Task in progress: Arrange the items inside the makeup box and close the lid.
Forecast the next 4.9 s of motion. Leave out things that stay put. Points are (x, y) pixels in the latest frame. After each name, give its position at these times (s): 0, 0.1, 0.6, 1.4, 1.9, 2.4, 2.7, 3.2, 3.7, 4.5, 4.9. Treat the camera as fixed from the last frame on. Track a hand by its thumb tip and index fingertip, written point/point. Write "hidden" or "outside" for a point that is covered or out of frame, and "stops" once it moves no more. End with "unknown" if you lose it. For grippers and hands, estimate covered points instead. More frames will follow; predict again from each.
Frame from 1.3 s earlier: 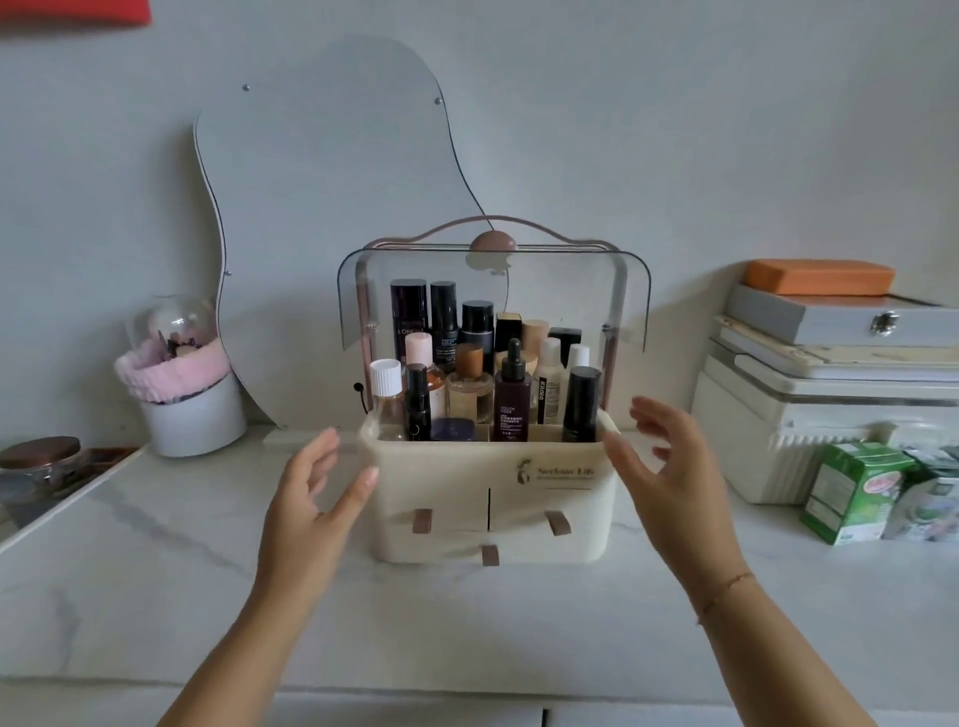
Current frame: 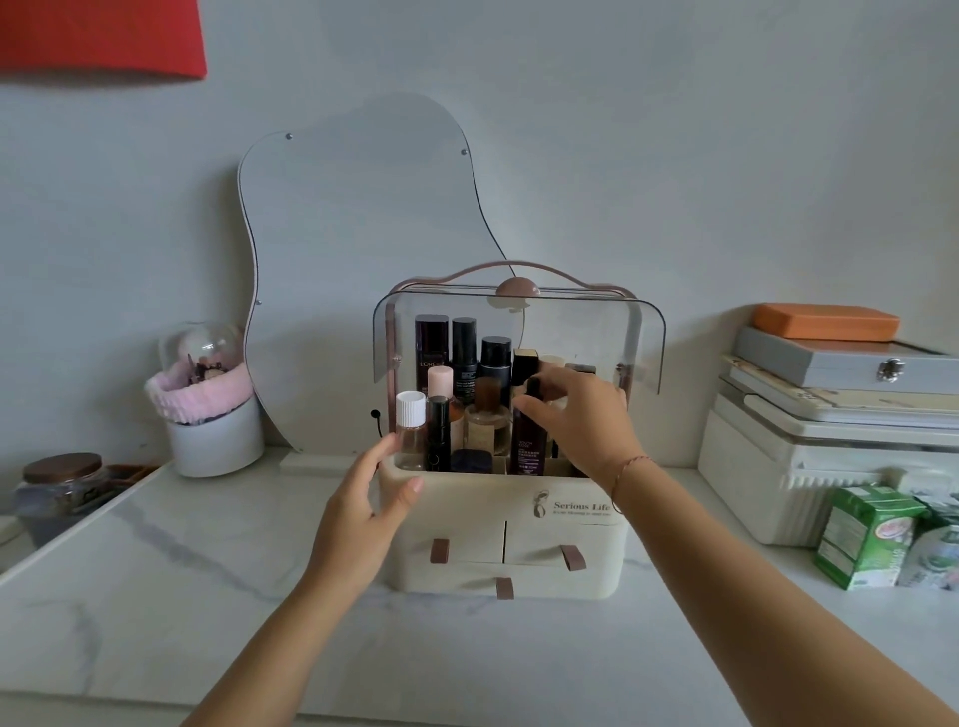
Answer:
cream makeup box: (506, 480) (506, 480) (506, 480) (506, 480) (506, 480) (506, 480) (506, 480) (506, 480) (507, 478) (587, 480) (646, 458)
clear makeup box lid: (517, 327) (517, 327) (517, 327) (517, 327) (517, 327) (517, 327) (517, 327) (514, 343) (509, 378) (592, 381) (653, 371)
dark purple dropper bottle: (529, 436) (530, 435) (534, 438) (538, 442) (538, 442) (538, 442) (538, 442) (538, 442) (538, 442) (626, 432) (685, 416)
left hand: (418, 480)/(398, 431) (418, 480)/(398, 432) (417, 480)/(396, 431) (419, 484)/(396, 433) (421, 487)/(398, 433) (418, 493)/(393, 434) (392, 464)/(377, 420) (370, 389)/(376, 357) (424, 487)/(386, 443) (504, 523)/(474, 473) (569, 499)/(541, 455)
right hand: (516, 390)/(522, 384) (518, 393)/(521, 389) (524, 385)/(523, 384) (500, 392)/(507, 385) (451, 394)/(460, 372) (465, 373)/(486, 339) (575, 373)/(572, 334) (646, 421)/(654, 369) (578, 509)/(609, 450) (649, 536)/(663, 502) (704, 512)/(714, 524)

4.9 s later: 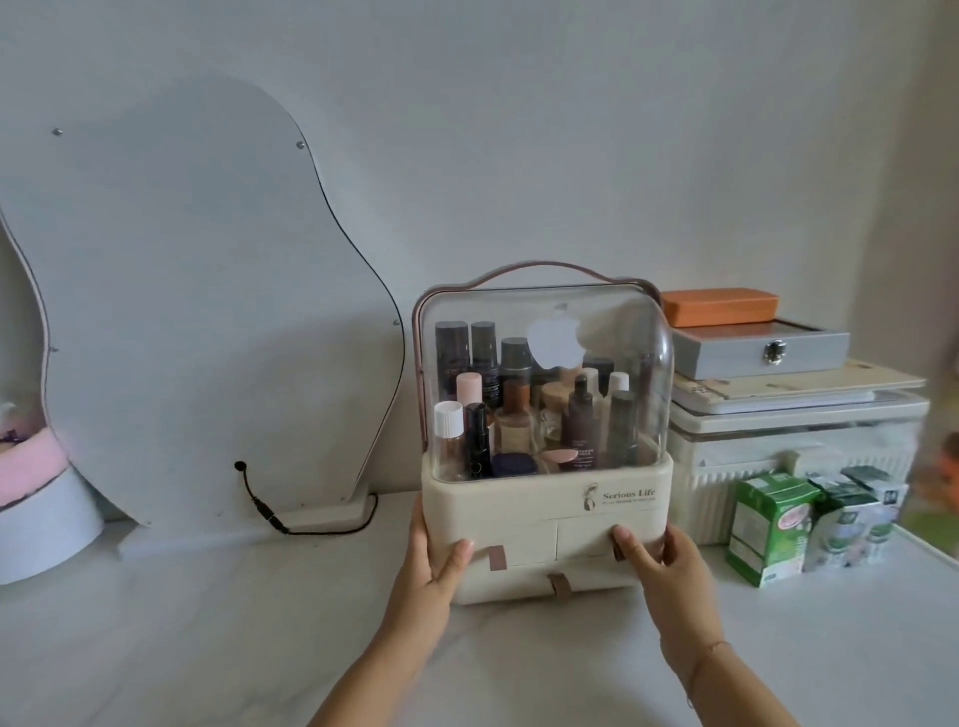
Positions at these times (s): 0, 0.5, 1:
cream makeup box: (550, 477) (546, 449) (552, 451)
dark purple dropper bottle: (580, 429) (577, 407) (580, 409)
left hand: (467, 539)/(434, 490) (476, 504)/(450, 472) (485, 543)/(448, 502)
right hand: (613, 529)/(626, 539) (608, 491)/(627, 489) (615, 493)/(635, 495)

